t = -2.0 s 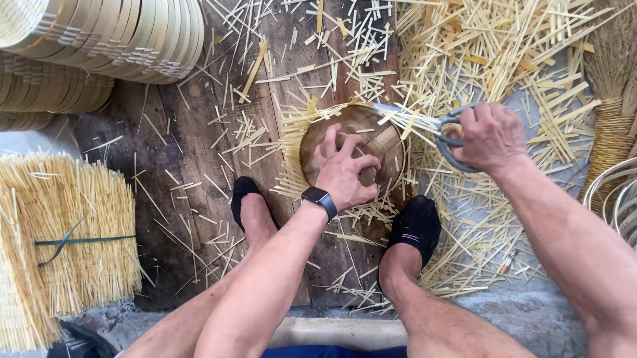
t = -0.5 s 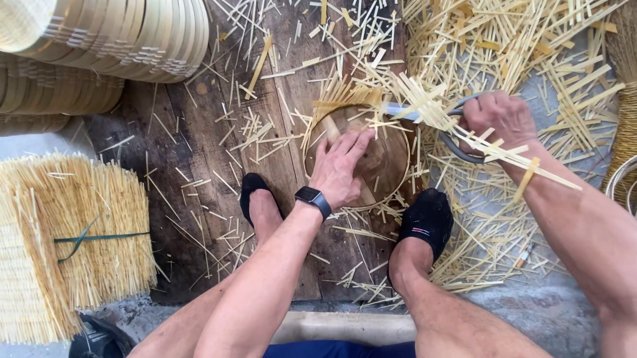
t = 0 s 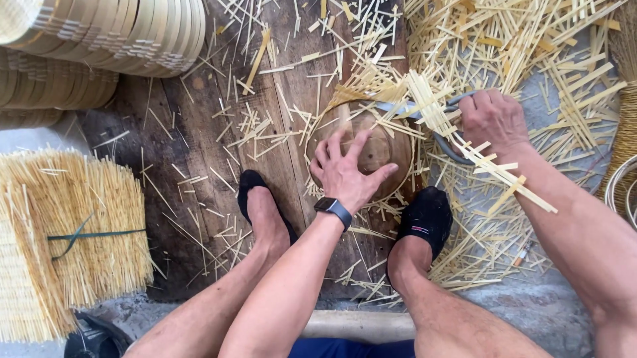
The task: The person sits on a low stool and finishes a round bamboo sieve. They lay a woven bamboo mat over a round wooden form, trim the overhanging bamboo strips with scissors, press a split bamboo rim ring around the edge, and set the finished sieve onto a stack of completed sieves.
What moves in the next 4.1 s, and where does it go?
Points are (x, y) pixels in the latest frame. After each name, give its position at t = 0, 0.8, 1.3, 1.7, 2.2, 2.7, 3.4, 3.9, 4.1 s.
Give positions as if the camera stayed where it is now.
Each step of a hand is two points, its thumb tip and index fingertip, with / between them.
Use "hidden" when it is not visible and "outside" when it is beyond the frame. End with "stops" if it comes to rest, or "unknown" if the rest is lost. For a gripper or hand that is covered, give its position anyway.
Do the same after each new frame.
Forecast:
large metal scissors: (433, 114) (440, 114) (430, 117) (490, 71) (525, 67) stops
round wooden form with handle: (360, 154) (363, 153) (362, 163) (361, 158) (379, 161) (383, 161) (380, 159) (375, 139) (389, 140)
round woven bamboo sieve: (360, 154) (363, 153) (362, 163) (361, 158) (379, 161) (383, 162) (380, 159) (375, 139) (376, 130)
left hand: (392, 173)/(371, 132) (375, 185)/(378, 146) (359, 197)/(379, 162) (373, 195)/(375, 157) (355, 97)/(350, 125) (375, 106)/(367, 109) (327, 154)/(324, 151) (347, 177)/(352, 175) (354, 185)/(347, 165)
right hand: (449, 122)/(475, 114) (467, 117)/(484, 116) (452, 117)/(466, 106) (469, 102)/(497, 104) (412, 129)/(416, 121) (417, 133)/(421, 131) (427, 160)/(427, 153) (418, 164)/(415, 167) (413, 158)/(431, 140)

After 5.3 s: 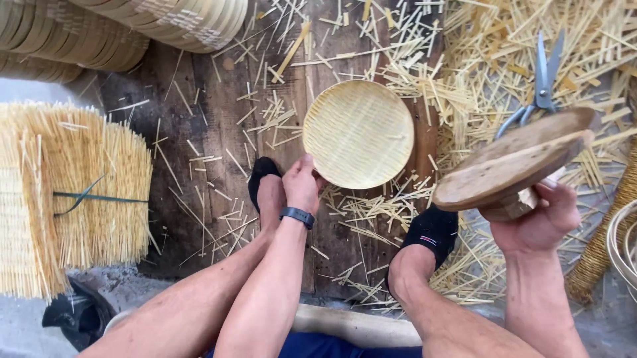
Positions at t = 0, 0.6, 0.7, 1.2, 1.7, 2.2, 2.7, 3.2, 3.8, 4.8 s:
round wooden form with handle: (516, 162) (501, 166) (504, 163) (498, 168) (405, 149) (397, 107) (393, 105) (390, 106) hidden hidden
round woven bamboo sieve: (358, 134) (278, 6) outside outside outside hidden hidden hidden hidden hidden
woven bamboo mat: (18, 214) (18, 214) (18, 214) (18, 214) (18, 214) outside outside outside (363, 130) (386, 124)
woven bamboo mat: hidden hidden hidden hidden hidden hidden hidden outside (41, 228) (41, 228)
left hand: (303, 155)/(314, 152) (251, 81)/(259, 73) outside outside (358, 130)/(359, 140) (83, 161)/outside outside/(8, 213) (263, 175)/(267, 170) (353, 202)/(360, 180) (317, 125)/(283, 102)
right hand: (563, 182)/(508, 147) (532, 180)/(513, 154) (534, 181)/(514, 160) (531, 180)/(516, 154) (464, 149)/(424, 140) (417, 154)/(407, 163) (416, 158)/(411, 162) (415, 161)/(411, 162) (459, 138)/(442, 136) outside

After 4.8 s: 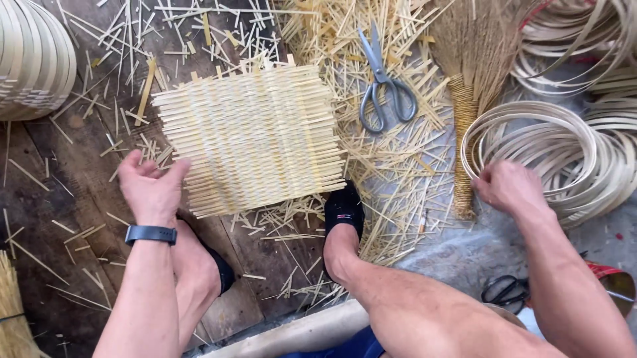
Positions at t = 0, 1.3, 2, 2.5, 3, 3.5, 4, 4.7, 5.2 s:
bamboo rim ring: (527, 147) (475, 131) (490, 94) (335, 97) (286, 160) (250, 136) (246, 138) (255, 134) (255, 155)
thin bamboo rim ring: (525, 154) (470, 139) (457, 138) (445, 135) stops
left hand: (189, 163)/(143, 153) (192, 157)/(168, 145) (232, 158)/(212, 141) (217, 119)/(248, 108) (194, 123)/(209, 146) (190, 141)/(184, 134) (192, 151)/(189, 149) (203, 148)/(197, 146) (224, 110)/(214, 101)
right hand: (475, 183)/(484, 185) (440, 183)/(448, 161) (470, 150)/(466, 149) (453, 89)/(420, 95) (341, 85)/(346, 114) (303, 121)/(306, 114) (299, 124)/(301, 116) (309, 121)/(310, 116) (254, 205)/(245, 146)

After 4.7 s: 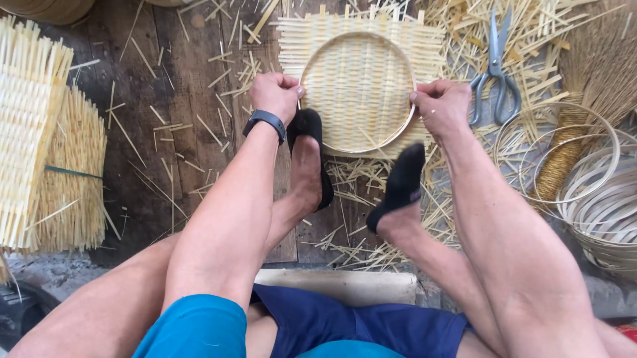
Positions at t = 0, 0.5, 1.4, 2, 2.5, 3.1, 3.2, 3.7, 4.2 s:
large metal scissors: (495, 70) (495, 70) (495, 70) (495, 70) (495, 70) (455, 88) (452, 102) (441, 135) (421, 116)
round wooden form with handle: hidden hidden hidden hidden (404, 65) (342, 103) (342, 103) (344, 117) (358, 116)
woven bamboo mat: (358, 87) (357, 100) (366, 89) (354, 107) (399, 47) (347, 95) (347, 95) (354, 113) (369, 113)
bamboo rim ring: (356, 92) (356, 111) (363, 101) (353, 112) (400, 49) hidden hidden hidden hidden
left hand: (300, 91)/(296, 87) (342, 58)/(332, 47) (362, 40)/(359, 33) (353, 48)/(341, 69) (392, 74)/(391, 40) (381, 117)/(324, 71) (365, 113)/(321, 68) (336, 150)/(378, 107) (362, 136)/(360, 82)
right hand: (413, 96)/(416, 92) (337, 159)/(349, 99) (327, 155)/(333, 110) (371, 57)/(366, 69) (544, 110)/(548, 134) (441, 124)/(464, 114) (435, 135)/(450, 130) (432, 146)/(450, 148) (431, 119)/(449, 120)

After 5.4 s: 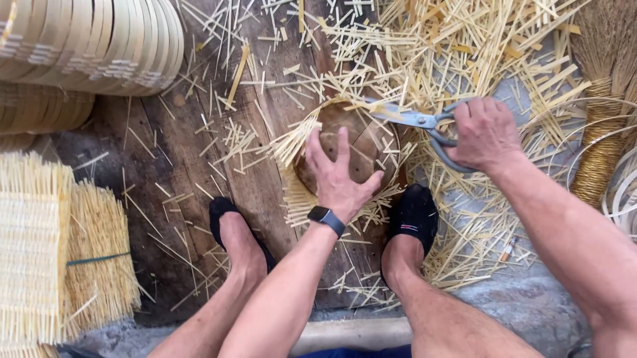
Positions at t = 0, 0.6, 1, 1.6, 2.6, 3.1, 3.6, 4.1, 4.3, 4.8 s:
large metal scissors: (430, 121) (434, 115) (421, 130) (422, 121) (395, 124) (413, 120) (418, 126) (511, 79) (507, 88) (507, 88)
round wooden form with handle: (345, 154) (351, 156) (351, 158) (352, 158) (345, 165) (349, 161) (350, 167) (360, 165) (367, 172) (377, 172)
woven bamboo mat: (338, 159) (343, 156) (345, 156) (346, 157) (343, 161) (349, 161) (350, 167) (360, 165) (367, 172) (377, 172)
left hand: (382, 177)/(341, 124) (372, 196)/(369, 136) (372, 174)/(334, 128) (361, 184)/(353, 129) (348, 189)/(369, 145) (377, 187)/(375, 158) (364, 209)/(377, 183) (354, 146)/(336, 127) (337, 110)/(343, 132) (376, 123)/(367, 124)
right hand: (438, 126)/(464, 118) (444, 143)/(478, 119) (434, 143)/(460, 131) (443, 132)/(465, 122) (423, 123)/(443, 121) (446, 120)/(461, 121) (448, 125)/(463, 126) (481, 132)/(520, 107) (415, 160)/(418, 151) (407, 155)/(416, 152)

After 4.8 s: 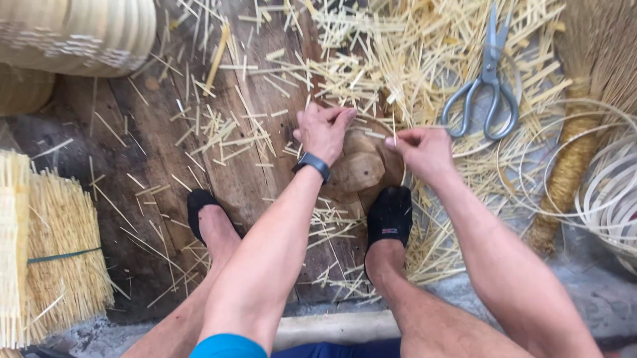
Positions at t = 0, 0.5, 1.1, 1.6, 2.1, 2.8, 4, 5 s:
round wooden form with handle: (358, 164) (354, 163) (344, 135) (346, 153) (347, 168) (419, 146) (445, 142) (442, 150)
woven bamboo mat: (358, 164) (354, 163) (344, 135) (339, 146) (315, 152) (298, 126) outside outside
bamboo rim ring: hidden (354, 163) (344, 135) (339, 146) (319, 154) (298, 126) outside outside
left hand: (356, 112)/(347, 113) (307, 168)/(297, 163) (312, 164)/(317, 166) (324, 180)/(308, 147) (285, 141)/(302, 141) (262, 191)/(284, 174) outside outside
right hand: (389, 146)/(398, 143) (399, 165)/(401, 162) (387, 154)/(389, 158) (343, 191)/(394, 135) (351, 208)/(378, 135) (462, 176)/(438, 123) (486, 161)/(468, 123) (477, 167)/(467, 128)

